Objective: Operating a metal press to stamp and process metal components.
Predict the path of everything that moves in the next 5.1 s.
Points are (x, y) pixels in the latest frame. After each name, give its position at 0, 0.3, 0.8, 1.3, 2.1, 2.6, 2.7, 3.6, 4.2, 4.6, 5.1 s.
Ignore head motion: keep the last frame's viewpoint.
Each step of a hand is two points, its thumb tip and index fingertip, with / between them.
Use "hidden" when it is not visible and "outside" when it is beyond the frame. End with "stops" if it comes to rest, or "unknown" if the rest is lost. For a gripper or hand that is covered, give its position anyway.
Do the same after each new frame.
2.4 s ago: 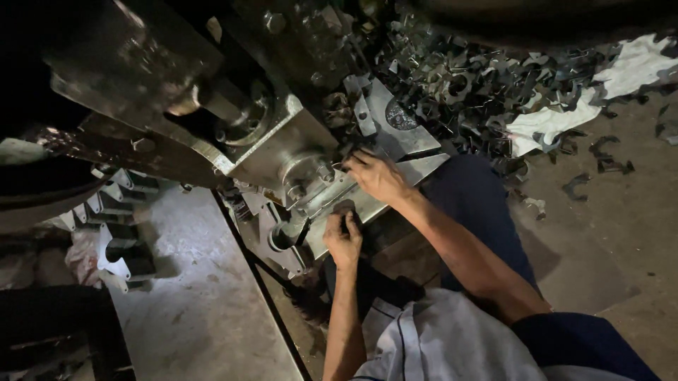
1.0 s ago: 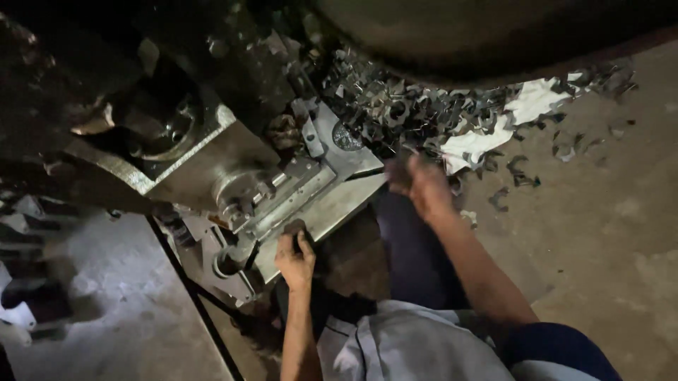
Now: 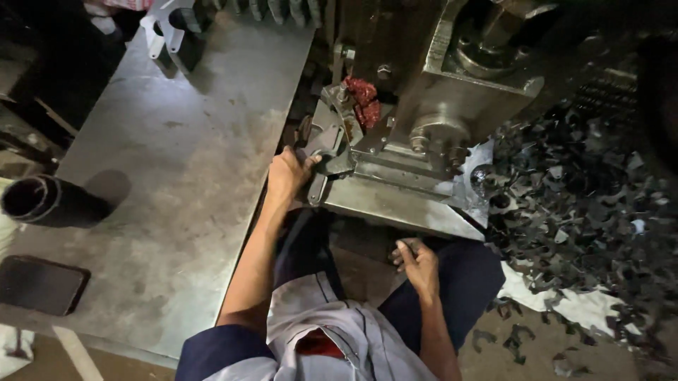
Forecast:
gray notched metal plate: (321, 145) (319, 150) (320, 148) (305, 154) (404, 219) (385, 222) (384, 219) (384, 224) (376, 223) (352, 212) (311, 168)
left hand: (316, 159)/(289, 155) (312, 155)/(298, 158) (315, 154)/(297, 155) (323, 166)/(313, 168) (389, 233)/(381, 230) (381, 215)/(378, 222) (381, 214)/(378, 221) (377, 219)/(375, 219) (365, 212)/(355, 210) (311, 191)/(304, 188) (305, 184)/(289, 166)
right hand: (400, 244)/(397, 243) (395, 246)/(394, 246) (393, 246)/(394, 245) (392, 245)/(389, 246) (387, 247)/(387, 247) (402, 242)/(394, 250) (400, 241)/(393, 251) (403, 243)/(399, 252) (399, 243)/(392, 253) (374, 234)/(366, 246) (329, 175)/(327, 193)

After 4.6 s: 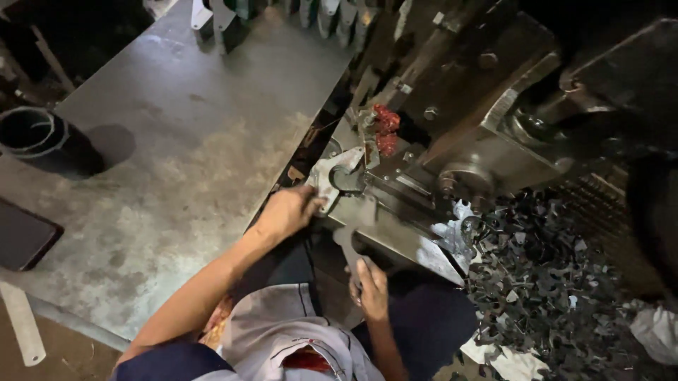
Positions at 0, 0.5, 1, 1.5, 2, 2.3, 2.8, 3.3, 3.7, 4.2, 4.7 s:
thick stack of notched metal plates: (323, 176) (323, 176) (323, 176) (323, 176) (323, 174) (326, 176) (327, 185) (337, 191) (350, 187) (358, 182) (352, 184)
gray notched metal plate: (347, 235) (324, 180) (333, 173) (331, 176) (330, 175) (331, 175) (334, 181) hidden hidden hidden hidden
left hand: (322, 203)/(313, 197) (314, 194)/(303, 171) (318, 192)/(309, 163) (319, 195)/(313, 163) (316, 192)/(312, 167) (316, 187)/(315, 170) (316, 201)/(317, 173) (316, 206)/(324, 169) (322, 214)/(335, 178) (328, 225)/(349, 185) (332, 212)/(338, 183)
right hand: (364, 262)/(350, 272) (340, 193)/(329, 209) (336, 195)/(333, 195) (327, 198)/(342, 185) (315, 201)/(345, 178) (315, 201)/(340, 181) (319, 200)/(337, 192) (344, 208)/(356, 198) (348, 206)/(349, 192) (349, 205)/(352, 191) (341, 202)/(345, 195)

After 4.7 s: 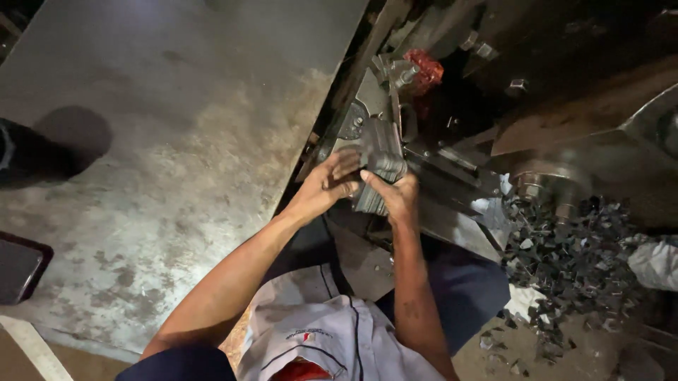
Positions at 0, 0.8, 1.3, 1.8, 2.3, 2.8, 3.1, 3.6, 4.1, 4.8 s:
thick stack of notched metal plates: (381, 162) (323, 186) (160, 223) (167, 213) (168, 211) stops
left hand: (354, 192)/(359, 152) (317, 213)/(299, 166) (168, 275)/(124, 237) (178, 260)/(127, 221) (181, 253)/(139, 219) (182, 251)/(145, 219) stops
right hand: (364, 176)/(368, 166) (322, 195)/(329, 178) (178, 252)/(172, 229) (176, 245)/(173, 218) (188, 253)/(193, 198) (193, 248)/(190, 202) (191, 246)/(190, 205) (190, 245)/(194, 203) (187, 243)/(194, 204) (176, 236)/(195, 207)

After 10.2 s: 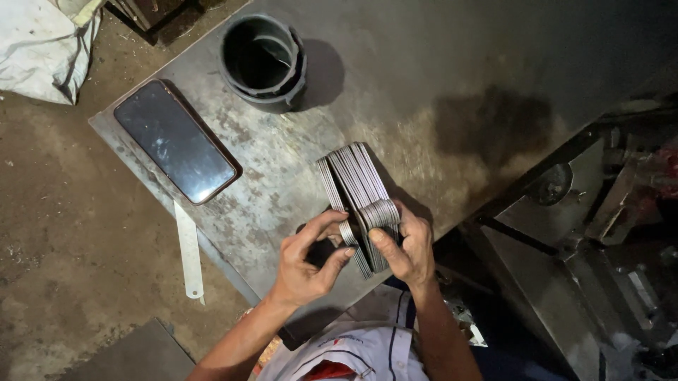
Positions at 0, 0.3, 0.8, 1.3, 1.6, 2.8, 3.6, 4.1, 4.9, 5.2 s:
thick stack of notched metal plates: (371, 201) (372, 202) (371, 202) (370, 201) (379, 199) (403, 181) (422, 139) (429, 152) stops
thin stack of dark metal plates: (343, 222) (342, 223) (338, 226) (335, 225) (332, 226) (325, 224) (323, 225) (328, 224) (328, 217) (324, 216)
left hand: (352, 251)/(343, 214) (352, 252)/(341, 214) (362, 259)/(346, 216) (352, 248)/(339, 212) (346, 244)/(336, 208) (327, 240)/(310, 195) (323, 243)/(303, 192) (338, 236)/(313, 188) stops
right hand: (374, 231)/(374, 214) (374, 231)/(372, 216) (374, 232)/(373, 217) (361, 233)/(366, 212) (369, 228)/(368, 209) (390, 210)/(399, 195) (412, 175)/(437, 153) (345, 270)/(358, 228) (339, 253)/(355, 227) (345, 251)/(358, 228)

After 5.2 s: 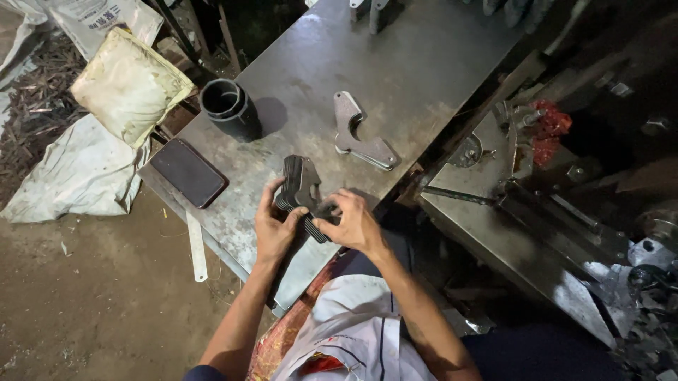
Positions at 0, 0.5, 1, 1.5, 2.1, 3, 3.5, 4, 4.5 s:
thin stack of dark metal plates: (295, 198) (292, 198) (295, 199) (296, 192) (290, 189) (447, 161) (459, 162) (452, 163) (452, 166)
bright silver notched metal plate: (306, 193) (348, 187) (345, 213) (352, 216) (425, 215) (475, 227) (461, 224) (455, 226) (460, 222)
left hand: (306, 209)/(285, 179) (304, 205)/(286, 180) (302, 203)/(286, 177) (299, 198)/(286, 173) (290, 198)/(278, 170) (439, 163)/(441, 140) (458, 171)/(437, 141) (445, 169)/(440, 146) (448, 164)/(441, 155)
right hand: (316, 222)/(324, 206) (348, 214)/(340, 218) (360, 239)/(370, 212) (378, 250)/(371, 254) (432, 258)/(423, 254) (470, 266)/(462, 260) (460, 262)/(452, 258) (457, 262)/(447, 258) (462, 257)/(450, 258)

